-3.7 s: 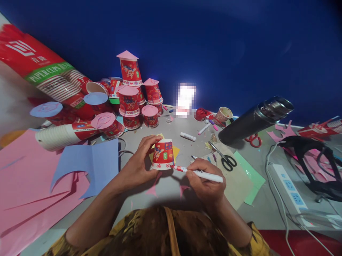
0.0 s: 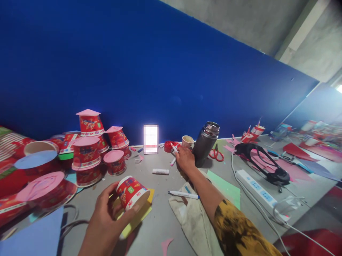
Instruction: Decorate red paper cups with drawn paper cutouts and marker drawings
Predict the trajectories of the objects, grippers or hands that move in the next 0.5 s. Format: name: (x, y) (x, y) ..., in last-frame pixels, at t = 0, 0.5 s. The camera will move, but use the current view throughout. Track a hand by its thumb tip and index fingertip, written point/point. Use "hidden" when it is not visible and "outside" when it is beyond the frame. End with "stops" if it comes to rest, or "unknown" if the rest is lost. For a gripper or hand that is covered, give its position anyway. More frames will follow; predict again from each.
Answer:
white marker with red tip: (176, 150) (178, 161)
right hand: (177, 153)/(178, 152) (181, 164)/(182, 163)

